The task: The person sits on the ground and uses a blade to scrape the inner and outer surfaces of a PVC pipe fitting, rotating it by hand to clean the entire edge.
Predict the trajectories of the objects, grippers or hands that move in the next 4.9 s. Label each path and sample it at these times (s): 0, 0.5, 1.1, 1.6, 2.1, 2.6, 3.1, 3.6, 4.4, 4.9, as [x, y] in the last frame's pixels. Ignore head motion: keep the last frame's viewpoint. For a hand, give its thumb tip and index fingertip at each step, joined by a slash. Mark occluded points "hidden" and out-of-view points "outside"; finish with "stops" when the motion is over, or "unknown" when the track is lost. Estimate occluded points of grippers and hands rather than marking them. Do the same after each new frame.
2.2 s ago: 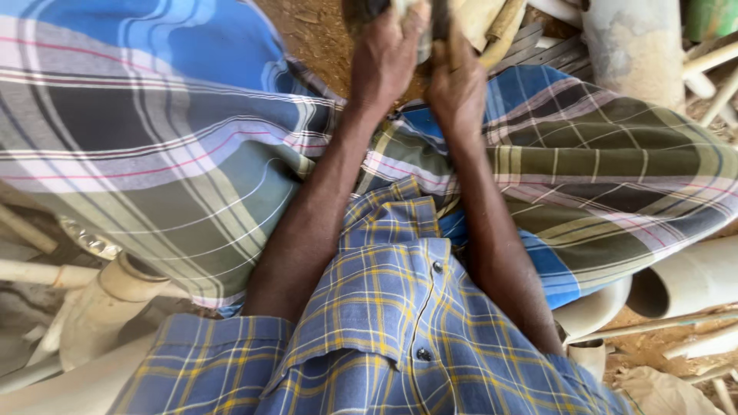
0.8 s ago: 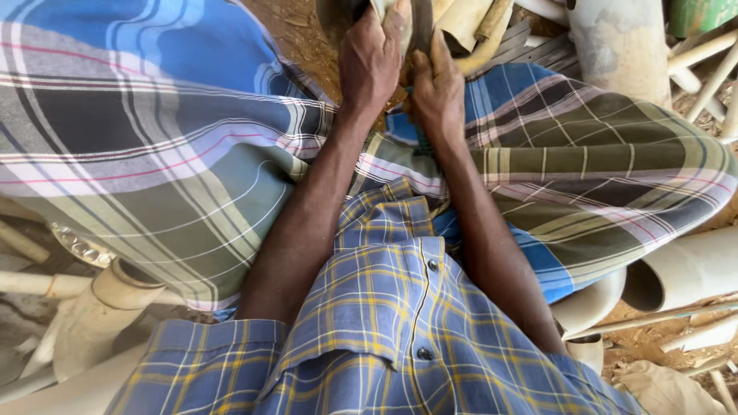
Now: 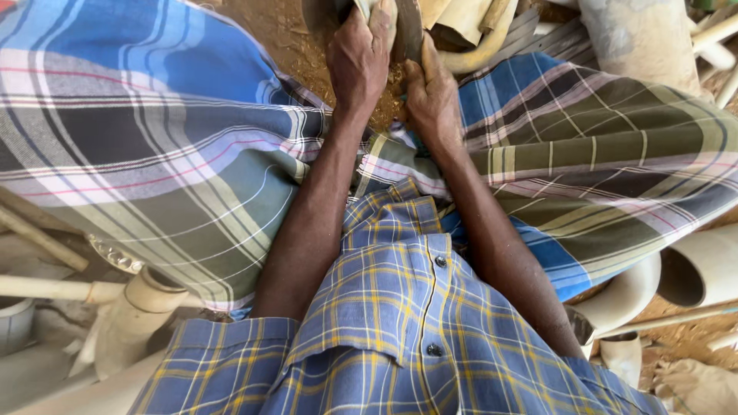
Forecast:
dirty grey PVC pipe fitting: [352, 14] [332, 17] [349, 22] [346, 22] [344, 12] [346, 17] [365, 26] [379, 30] [383, 21] [361, 20]
curved blade with teal handle: [409, 32] [406, 47] [408, 39] [403, 36] [401, 40] [400, 50] [412, 40] [422, 37] [423, 25] [408, 46]
left hand: [377, 9]/[372, 15] [349, 1]/[357, 19] [367, 11]/[364, 21] outside outside/[350, 2] outside [354, 0]/outside outside/[374, 14] outside/[380, 20] outside/[377, 7]
right hand: [411, 70]/[422, 33] [411, 80]/[419, 47] [406, 68]/[416, 39] [402, 65]/[414, 29] [405, 75]/[418, 37] [401, 80]/[419, 49] [410, 71]/[424, 34] [415, 61]/[431, 27] [416, 56]/[424, 27] [416, 72]/[418, 40]

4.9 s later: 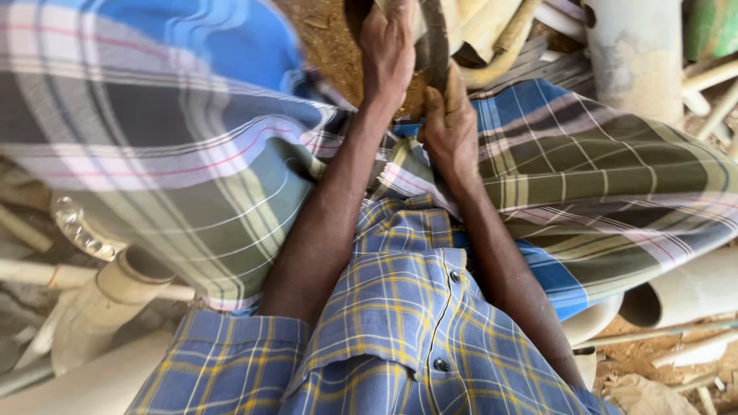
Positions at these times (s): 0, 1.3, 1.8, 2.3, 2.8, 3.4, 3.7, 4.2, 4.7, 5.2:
dirty grey PVC pipe fitting: [394, 21] [404, 28] [403, 28] [403, 25] [395, 25] [413, 30] [411, 31] [406, 22] [402, 27] [408, 27]
curved blade with teal handle: [438, 55] [453, 43] [449, 45] [458, 36] [447, 49] [463, 42] [463, 44] [457, 51] [450, 51] [459, 41]
left hand: outside/[411, 11] [416, 8]/[416, 48] [419, 10]/[414, 19] [428, 18]/[420, 31] [422, 10]/[412, 13] [450, 29]/[440, 30] [453, 28]/[441, 29] [443, 22]/[431, 21] [436, 11]/[421, 20] [422, 11]/[416, 24]
right hand: [443, 82]/[449, 51] [448, 68]/[453, 51] [444, 74]/[461, 40] [447, 63]/[463, 32] [441, 81]/[455, 47] [451, 61]/[460, 32] [455, 64]/[463, 40] [449, 78]/[467, 45] [442, 82]/[459, 50] [449, 63]/[465, 31]

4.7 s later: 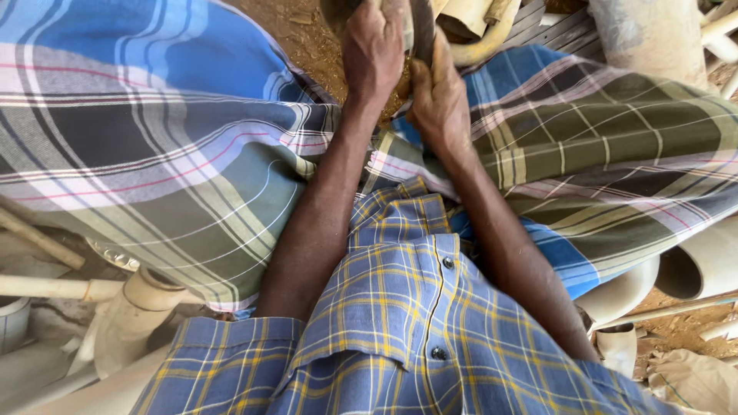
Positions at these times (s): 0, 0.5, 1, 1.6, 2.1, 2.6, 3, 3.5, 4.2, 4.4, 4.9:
dirty grey PVC pipe fitting: [369, 16] [377, 14] [374, 18] [375, 29] [378, 23] [371, 29] [398, 23] [408, 19] [406, 9] [410, 5] [417, 8]
curved blade with teal handle: [423, 32] [430, 20] [418, 26] [417, 29] [418, 29] [404, 39] [430, 23] [438, 20] [450, 19] [462, 0] outside
left hand: outside/[389, 4] outside/[387, 9] outside [369, 1]/[375, 12] outside/[356, 1] outside [387, 5]/outside outside outside outside outside
right hand: [419, 66]/[432, 30] [423, 45]/[435, 9] [421, 54]/[434, 16] [414, 50]/[429, 13] [420, 53]/[431, 25] [409, 64]/[421, 30] [422, 41]/[423, 15] [431, 37]/[428, 20] [440, 48]/[456, 5] [467, 32]/outside [466, 14]/outside

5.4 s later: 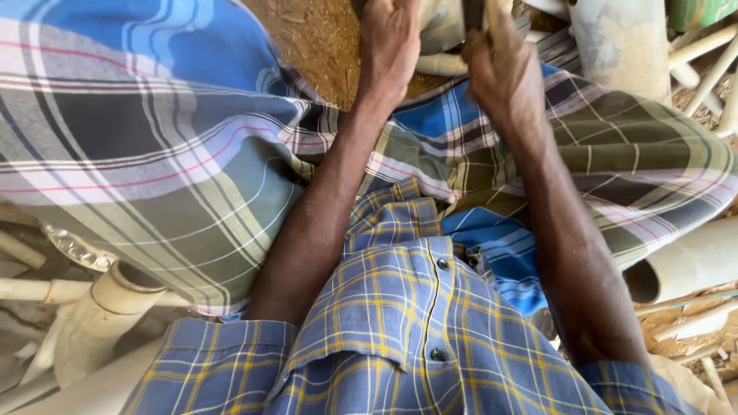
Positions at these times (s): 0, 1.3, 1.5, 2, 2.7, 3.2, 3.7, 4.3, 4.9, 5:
dirty grey PVC pipe fitting: [431, 18] outside outside outside [423, 8] [412, 8] outside outside outside outside
curved blade with teal handle: [473, 14] outside outside outside outside outside outside outside outside outside
left hand: outside/[415, 5] outside outside outside outside outside outside outside outside outside
right hand: [477, 39]/[480, 5] [451, 48]/[450, 17] [436, 39]/outside [467, 6]/outside [466, 36]/outside [461, 37]/outside [441, 47]/outside [454, 42]/outside [462, 35]/outside [464, 38]/outside

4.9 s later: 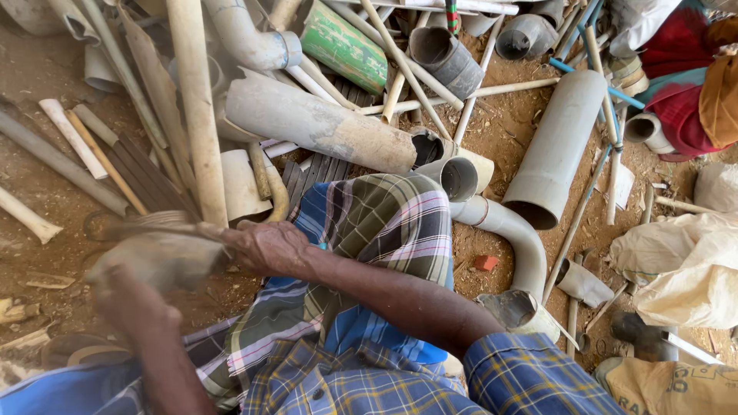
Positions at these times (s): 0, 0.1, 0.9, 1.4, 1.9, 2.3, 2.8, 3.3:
dirty grey PVC pipe fitting: [159, 256] [159, 256] [153, 261] [142, 265] [201, 238] [181, 256] stops
curved blade with teal handle: [173, 228] [173, 230] [165, 231] [179, 229] [195, 217] [204, 227] [207, 223] [197, 237]
left hand: [121, 264]/[124, 258] [112, 266]/[121, 265] [94, 277]/[115, 271] [115, 281]/[104, 276] [140, 258]/[157, 251] [133, 271]/[162, 251] [137, 268]/[163, 246] [141, 263]/[168, 255]
right hand: [232, 250]/[204, 221] [235, 250]/[203, 220] [228, 250]/[193, 220] [239, 244]/[221, 224] [238, 230]/[220, 210] [231, 235]/[215, 214] [225, 228]/[198, 207] [216, 247]/[192, 220]

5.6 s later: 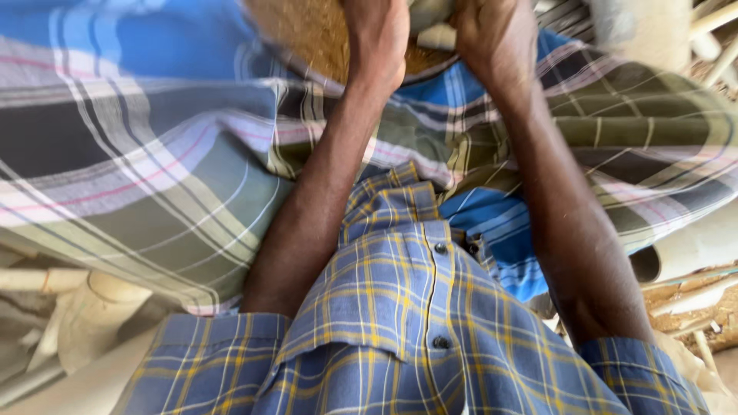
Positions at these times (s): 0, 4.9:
right hand: outside [459, 9]/outside

